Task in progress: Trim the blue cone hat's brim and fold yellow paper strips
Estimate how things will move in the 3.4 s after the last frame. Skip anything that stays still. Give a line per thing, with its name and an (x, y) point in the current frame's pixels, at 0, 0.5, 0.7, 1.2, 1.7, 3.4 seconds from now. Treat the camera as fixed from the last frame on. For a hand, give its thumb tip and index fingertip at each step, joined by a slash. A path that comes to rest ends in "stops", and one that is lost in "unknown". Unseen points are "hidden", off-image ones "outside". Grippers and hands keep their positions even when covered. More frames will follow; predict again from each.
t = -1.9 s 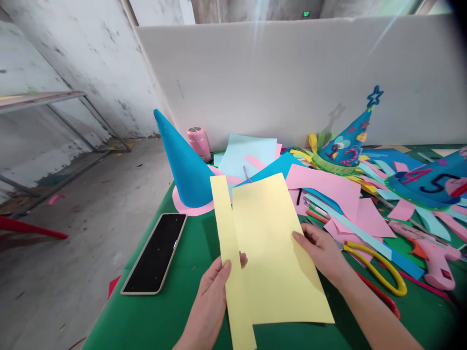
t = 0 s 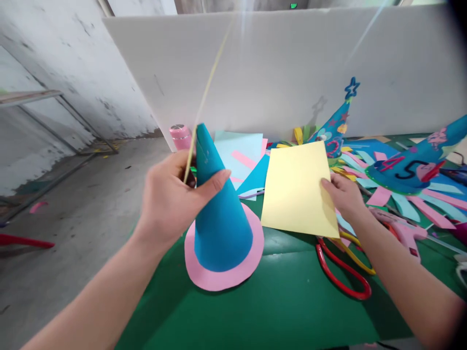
yellow paper strip: (204, 102) (158, 218) (143, 255) (165, 236) (141, 136) (194, 238)

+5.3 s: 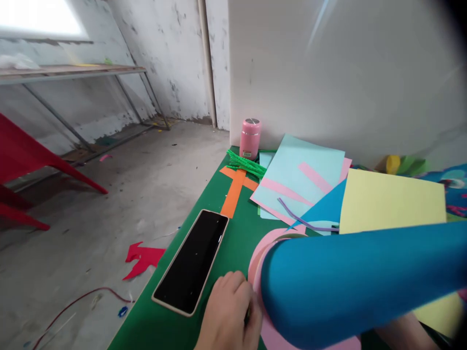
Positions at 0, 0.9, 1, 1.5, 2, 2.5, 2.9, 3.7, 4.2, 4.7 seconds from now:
yellow paper strip: (281, 238) (266, 265) (266, 268) (278, 263) (276, 281) (273, 279) (274, 277) (360, 257) (358, 238) (363, 244)
yellow paper sheet: (394, 219) (394, 219) (394, 219) (394, 219) (394, 219) (394, 219) (394, 219) (392, 231) (388, 222) outside
left hand: (248, 298)/(248, 318) (279, 335)/(266, 327) (282, 332)/(270, 327) (288, 321)/(272, 281) (297, 327)/(274, 282) (292, 307)/(274, 269) (288, 307)/(276, 271) (294, 305)/(276, 269) (294, 307)/(275, 269) (289, 309)/(277, 272)

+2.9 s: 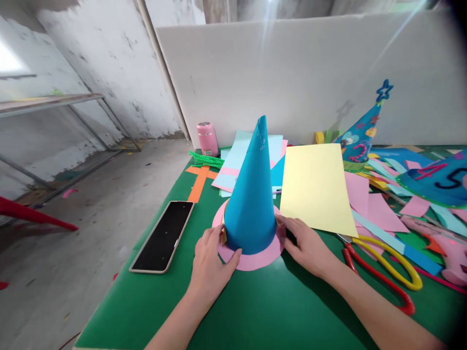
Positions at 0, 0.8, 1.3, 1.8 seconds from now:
yellow paper strip: (223, 231) (280, 201) (277, 188) (277, 190)
yellow paper sheet: (315, 187) (314, 184) (314, 179) (339, 231)
right hand: (285, 236)/(273, 217) (318, 236)/(300, 215) (339, 219)/(330, 214) (326, 295)/(299, 257)

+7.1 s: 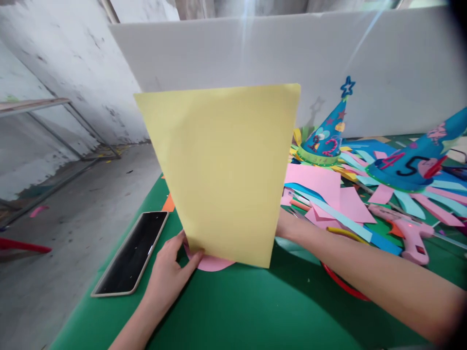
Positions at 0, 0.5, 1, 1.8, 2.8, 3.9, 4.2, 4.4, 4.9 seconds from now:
yellow paper sheet: (223, 175) (215, 175) (224, 177) (225, 169) (203, 166) (212, 166) (210, 166) (205, 167) (202, 169)
left hand: (200, 249)/(192, 232) (196, 241)/(189, 225) (194, 244)/(190, 228) (192, 244)/(190, 238) (192, 241)/(189, 242) (183, 246)/(187, 241) (183, 246)/(190, 236) (183, 246)/(189, 234) (185, 248)/(191, 246)

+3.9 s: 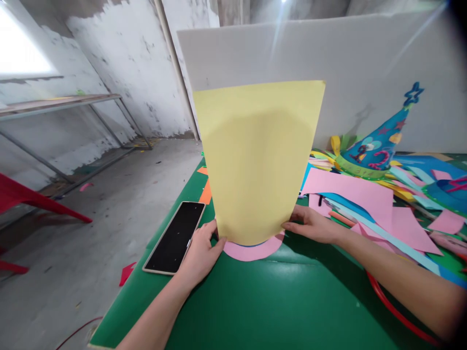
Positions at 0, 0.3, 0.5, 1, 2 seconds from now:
yellow paper sheet: (257, 163) (255, 163) (250, 163) (247, 165) (293, 172)
left hand: (223, 237)/(226, 233) (223, 237)/(229, 229) (223, 237)/(228, 227) (226, 239)/(230, 239) (254, 250)/(253, 231)
right hand: (285, 226)/(275, 219) (285, 227)/(275, 223) (284, 227)/(274, 225) (285, 221)/(275, 218) (289, 210)/(279, 196)

